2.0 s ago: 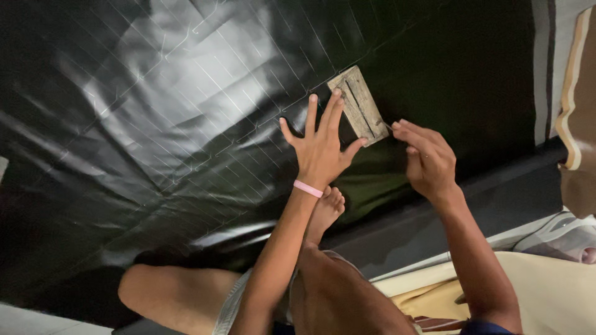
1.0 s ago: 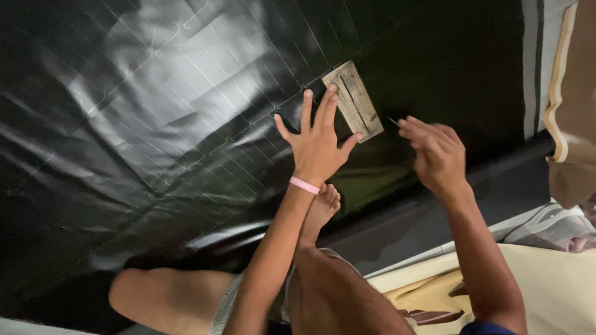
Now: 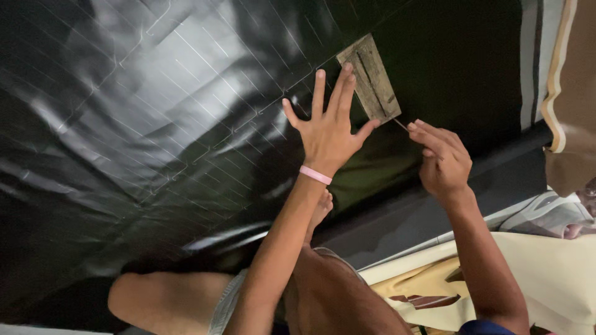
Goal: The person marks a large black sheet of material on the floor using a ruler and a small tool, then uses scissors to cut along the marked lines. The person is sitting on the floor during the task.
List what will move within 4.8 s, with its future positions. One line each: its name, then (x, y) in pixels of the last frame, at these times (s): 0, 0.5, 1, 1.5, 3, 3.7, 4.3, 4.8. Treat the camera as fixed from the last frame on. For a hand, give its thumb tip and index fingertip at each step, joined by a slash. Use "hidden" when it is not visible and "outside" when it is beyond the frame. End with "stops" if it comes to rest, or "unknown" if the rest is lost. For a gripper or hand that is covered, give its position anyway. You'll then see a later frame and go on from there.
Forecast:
short slotted rectangular template: (370, 80) (370, 80) (370, 81) (371, 83) (403, 57) (406, 57) (400, 55) (441, 43)
thin metal marking tool: (405, 128) (400, 84) (395, 132) hidden (434, 46) (440, 106) (454, 109) (466, 112)
left hand: (379, 122)/(348, 75) (379, 120)/(350, 75) (379, 121)/(348, 77) (379, 121)/(349, 78) (408, 107)/(388, 53) (409, 101)/(391, 55) (406, 105)/(388, 55) (438, 84)/(420, 35)
right hand: (422, 144)/(415, 134) (421, 102)/(410, 89) (417, 144)/(406, 140) (405, 93)/(393, 84) (463, 66)/(450, 51) (459, 117)/(447, 115) (433, 75)/(422, 66) (481, 120)/(468, 112)

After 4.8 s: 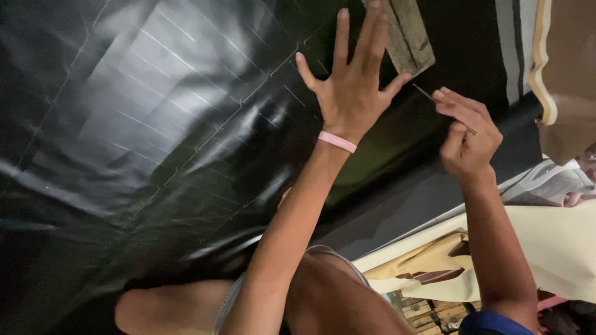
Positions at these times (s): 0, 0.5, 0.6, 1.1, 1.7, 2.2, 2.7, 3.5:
short slotted rectangular template: (406, 30) (410, 29) (410, 28) (409, 29) (406, 29) (409, 31) (401, 29) (447, 24)
thin metal marking tool: (440, 104) (442, 103) (442, 103) (446, 69) (437, 80) (430, 88) (446, 85) (476, 80)
left hand: (411, 73)/(380, 25) (413, 72)/(381, 24) (412, 72)/(381, 23) (410, 73)/(381, 24) (411, 71)/(379, 21) (408, 72)/(381, 22) (407, 74)/(380, 24) (445, 46)/outside
right hand: (455, 113)/(443, 103) (460, 111)/(446, 103) (461, 110)/(447, 101) (476, 82)/(461, 68) (448, 28)/(435, 15) (463, 88)/(449, 89) (441, 45)/(427, 35) (498, 91)/(485, 80)

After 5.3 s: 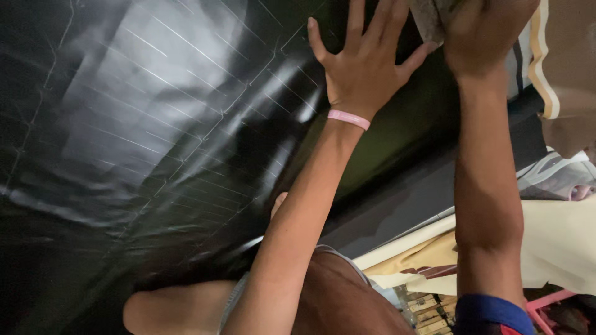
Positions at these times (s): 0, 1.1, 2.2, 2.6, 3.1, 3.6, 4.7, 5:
short slotted rectangular template: (432, 17) (437, 18) (380, 171) (375, 166) stops
left hand: (429, 43)/outside (429, 43)/outside (141, 284)/(107, 286) (145, 263)/(111, 268) (143, 258)/(110, 265) (143, 261)/(111, 267) (147, 253)/(115, 259) (145, 253)/(112, 260)

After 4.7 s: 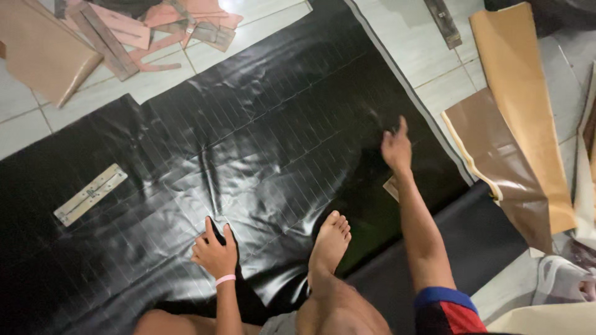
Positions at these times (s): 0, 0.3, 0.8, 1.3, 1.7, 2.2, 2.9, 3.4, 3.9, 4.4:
thin metal marking tool: hidden hidden hidden hidden hidden (295, 236) (262, 257) (236, 272) (233, 273) (238, 271)
left hand: (228, 227)/(208, 219) (228, 225)/(208, 217) (225, 226)/(206, 220) (224, 227)/(207, 222) (269, 268)/(268, 269) (280, 270)/(275, 272) (276, 270)/(272, 274) (207, 304)/(190, 307) (175, 327)/(158, 333) outside
right hand: (388, 134)/(401, 119) (404, 158)/(405, 142) (384, 184)/(376, 165) (359, 197)/(347, 182) (333, 217)/(320, 204) (305, 235)/(285, 228) (234, 271)/(214, 275) (235, 275)/(217, 272) (231, 275)/(217, 269) (231, 274)/(218, 267)

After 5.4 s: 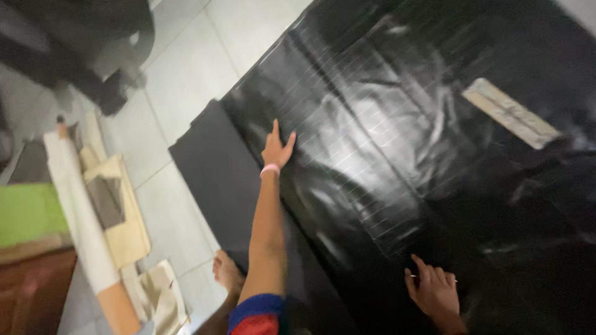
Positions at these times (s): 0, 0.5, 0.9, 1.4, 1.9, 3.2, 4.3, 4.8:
short slotted rectangular template: hidden hidden outside outside (576, 231) hidden hidden hidden
wide speckled slotted ruler: (511, 114) (511, 114) (511, 114) (511, 114) (511, 114) outside hidden hidden
left hand: (294, 134)/(273, 119) (295, 150)/(280, 142) unknown
right hand: (408, 267)/(415, 252) outside outside outside (569, 246)/(578, 240) outside outside outside

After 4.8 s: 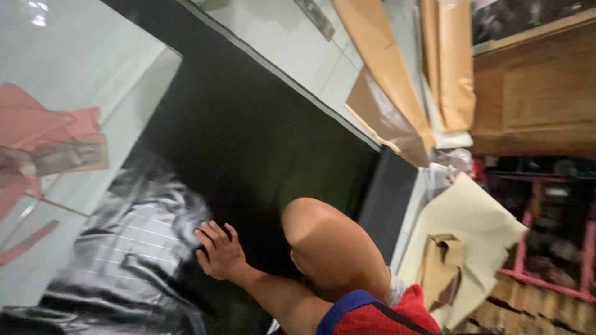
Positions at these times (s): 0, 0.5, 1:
right hand: (200, 253)/(199, 233) (196, 252)/(196, 232) (190, 147)/(202, 130)

